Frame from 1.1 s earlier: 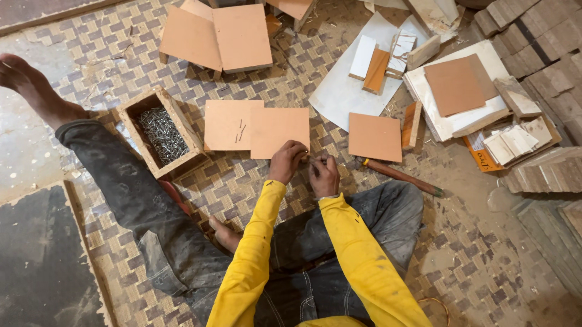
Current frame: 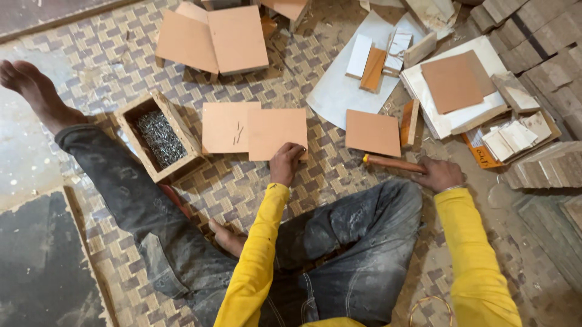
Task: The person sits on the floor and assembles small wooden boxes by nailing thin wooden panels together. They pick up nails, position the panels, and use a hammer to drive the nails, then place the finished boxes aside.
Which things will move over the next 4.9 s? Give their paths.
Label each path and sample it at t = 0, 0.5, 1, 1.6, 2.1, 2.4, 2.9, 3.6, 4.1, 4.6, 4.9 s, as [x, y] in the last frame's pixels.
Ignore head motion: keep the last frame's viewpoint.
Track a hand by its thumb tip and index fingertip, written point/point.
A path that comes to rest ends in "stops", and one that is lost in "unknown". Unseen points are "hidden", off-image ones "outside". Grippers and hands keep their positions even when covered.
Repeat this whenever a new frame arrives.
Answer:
wooden-handled hammer: [393, 163] [346, 151] [342, 153] [345, 152] [347, 150] [342, 154] [346, 144] [347, 145] [352, 143] [361, 141] [338, 159]
left hand: [302, 152]/[302, 148] [304, 153]/[305, 148] [304, 152]/[304, 149] [305, 152]/[304, 148] [305, 151]/[305, 148] [304, 151]/[304, 148] [298, 150]/[292, 138] [297, 145]/[295, 133] stops
right hand: [413, 177]/[421, 164] [364, 163]/[377, 162] [361, 166]/[372, 162] [364, 162]/[375, 160] [363, 160]/[375, 158] [362, 165]/[374, 162] [362, 157]/[373, 157] [360, 157]/[371, 157] [363, 155]/[374, 154] [365, 151]/[373, 154] [360, 170]/[374, 165]

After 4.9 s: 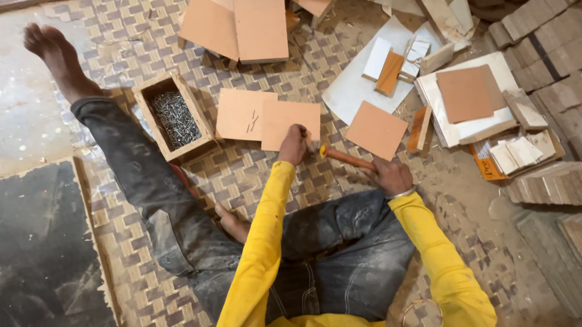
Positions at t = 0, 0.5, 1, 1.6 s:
wooden-handled hammer: [346, 158] [345, 156] [361, 144] [368, 137]
right hand: [365, 171]/[379, 168] [364, 170]/[377, 165] [372, 158]/[387, 160] [375, 151]/[391, 156]

